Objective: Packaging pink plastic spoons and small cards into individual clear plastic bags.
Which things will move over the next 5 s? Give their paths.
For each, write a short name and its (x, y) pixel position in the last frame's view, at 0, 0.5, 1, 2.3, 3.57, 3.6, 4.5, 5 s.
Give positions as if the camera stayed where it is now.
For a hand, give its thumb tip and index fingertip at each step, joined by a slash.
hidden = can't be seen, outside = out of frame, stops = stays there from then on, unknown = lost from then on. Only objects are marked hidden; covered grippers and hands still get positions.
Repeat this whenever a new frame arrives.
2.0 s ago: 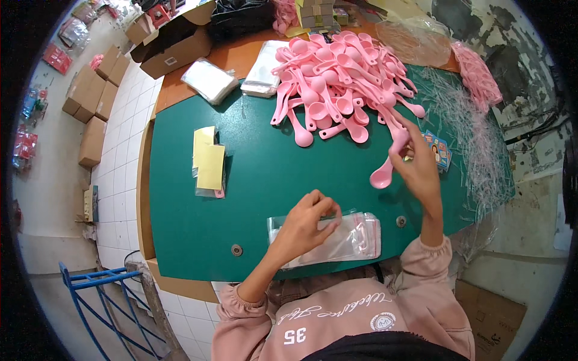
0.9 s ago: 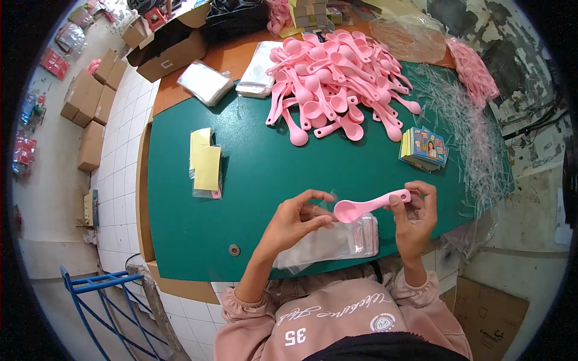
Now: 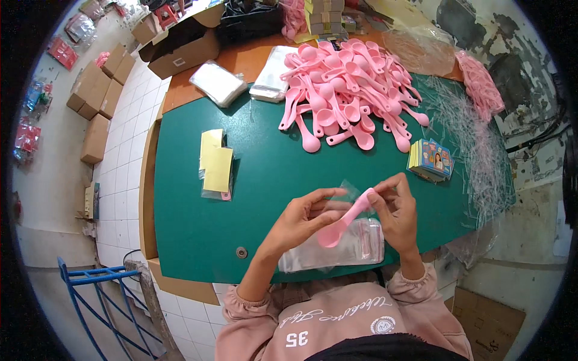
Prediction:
pink plastic spoon: (346, 219) (321, 206) (319, 204) (327, 213) (330, 204) (330, 204) (326, 212) (329, 216)
clear plastic bag: (332, 221) (330, 193) (330, 189) (343, 204) (321, 189) (321, 189) (315, 199) (313, 201)
picture card with yellow back: hidden hidden (439, 160) (378, 191) (322, 176) (322, 176) (315, 185) (312, 192)
left hand: (338, 213)/(341, 196) (327, 174)/(342, 179) (322, 172)/(337, 175) (337, 194)/(342, 191) (308, 230)/(299, 205) (309, 232)/(299, 207) (306, 225)/(309, 202) (312, 228)/(327, 225)
right hand: (371, 193)/(381, 190) (398, 183)/(380, 171) (449, 161)/(454, 155) (389, 198)/(392, 185) (334, 237)/(330, 218) (333, 240)/(329, 222) (338, 258)/(337, 247) (411, 191)/(416, 162)

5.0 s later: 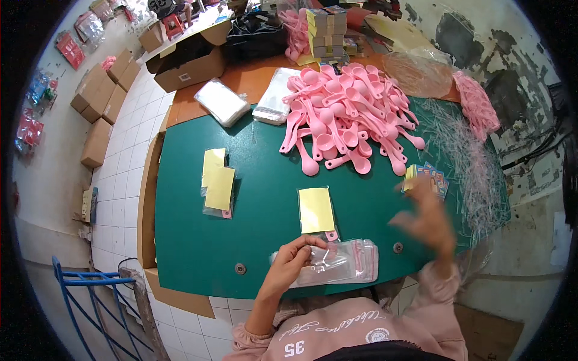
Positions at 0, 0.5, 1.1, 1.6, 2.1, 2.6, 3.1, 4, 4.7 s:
pink plastic spoon: (331, 235) (345, 242) (343, 243) (342, 244) (306, 233) (236, 208) stops
clear plastic bag: (317, 219) (329, 228) (329, 226) (323, 221) (295, 209) (233, 185) stops
picture card with yellow back: (316, 210) (327, 220) (325, 218) (322, 218) (295, 205) (234, 181) stops
pink plastic spoon: hidden hidden hidden hidden hidden (383, 159) (365, 180) (334, 204) (299, 219)
clear plastic bag: hidden hidden hidden hidden hidden (328, 258) (331, 221) (324, 210) (311, 208)
pink plastic spoon: hidden hidden hidden hidden hidden (371, 180) (384, 180) stops
pink plastic spoon: hidden hidden hidden hidden hidden (365, 165) (369, 160) (378, 150) (378, 150)
left hand: (315, 245)/(329, 243) (322, 260)/(320, 249) (325, 258)/(322, 252) (319, 247)/(312, 243) (279, 231)/(275, 211) (340, 251)/(342, 236) (328, 208)/(324, 204) (328, 196)/(332, 186) (308, 187)/(323, 188)
right hand: (412, 212)/(419, 184) (350, 249)/(352, 243) (350, 241)/(352, 241) (346, 237)/(351, 233) (353, 205)/(356, 190) (376, 171)/(376, 163) (374, 170)/(374, 159) (353, 188)/(350, 175) (423, 175)/(425, 165)

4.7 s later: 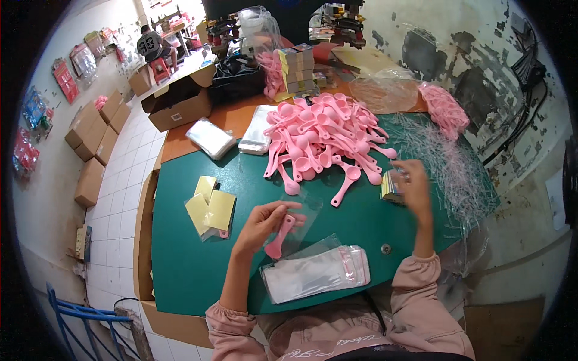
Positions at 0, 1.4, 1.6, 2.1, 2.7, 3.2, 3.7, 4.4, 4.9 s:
pink plastic spoon: (281, 236) (274, 235) (278, 237) (287, 243) (283, 243) (281, 243) (286, 248) (308, 228) (319, 246)
clear plastic bag: (291, 226) (284, 230) (292, 229) (295, 233) (292, 236) (291, 236) (295, 241) (312, 223) (304, 235)
picture card with yellow back: (400, 183) (316, 204) (314, 215) (302, 225) (301, 229) (301, 228) (300, 234) (308, 220) (301, 226)
left hand: (285, 206)/(299, 207) (292, 204)/(300, 210) (297, 209)/(304, 211) (302, 215)/(304, 191) (302, 214)/(306, 207) (299, 215)/(304, 208) (305, 224)/(304, 197) (288, 231)/(295, 200) (297, 261)/(286, 238)
right hand: (390, 181)/(391, 173) (332, 198)/(337, 191) (327, 208)/(332, 200) (322, 214)/(315, 210) (318, 210)/(314, 201) (317, 211)/(312, 201) (311, 233)/(312, 223) (321, 217)/(325, 215) (325, 252)/(322, 235)

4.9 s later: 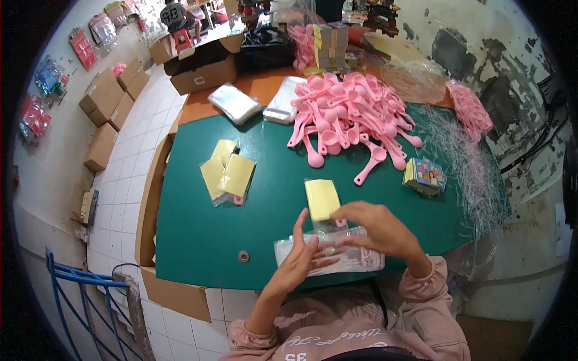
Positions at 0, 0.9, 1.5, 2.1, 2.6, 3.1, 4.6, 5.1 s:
pink plastic spoon: (340, 222) (334, 232) (330, 239) (350, 259) (348, 277) (349, 280) (266, 188) (266, 188)
clear plastic bag: (325, 209) (323, 225) (318, 221) (331, 239) (330, 254) (331, 257) (246, 183) (246, 183)
picture card with yellow back: (322, 199) (321, 216) (317, 213) (330, 235) (331, 250) (331, 254) (243, 180) (243, 180)
pink plastic spoon: (371, 164) (371, 164) (371, 164) (371, 164) (371, 164) (371, 164) (378, 204) (358, 216)
left hand: (316, 236)/(305, 212) (323, 253)/(326, 230) (314, 246)/(327, 243) (327, 281)/(324, 271) (324, 284)/(314, 278) (318, 275)/(309, 266) (337, 226)/(333, 217) (342, 228)/(344, 223)
right hand: (345, 229)/(344, 211) (338, 276)/(340, 265) (449, 178)/(450, 160) (353, 270)/(352, 260) (353, 271)/(355, 266) (353, 277)/(349, 257) (398, 201)/(397, 193) (374, 210)/(380, 198)

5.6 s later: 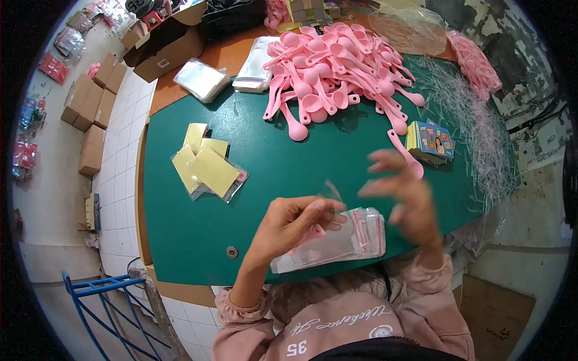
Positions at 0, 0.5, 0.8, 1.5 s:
pink plastic spoon: (313, 234) (304, 237) (309, 239) (312, 246)
clear plastic bag: (318, 221) (318, 219) (320, 224) (324, 239)
picture card with yellow back: (435, 141) (439, 139) (376, 191) (377, 220)
left hand: (323, 201)/(337, 207) (317, 200)/(332, 202) (325, 203)/(337, 206) (333, 214)/(336, 224)
right hand: (395, 202)/(382, 179) (452, 138)/(461, 135) (399, 185)/(404, 178) (396, 211)/(401, 202)

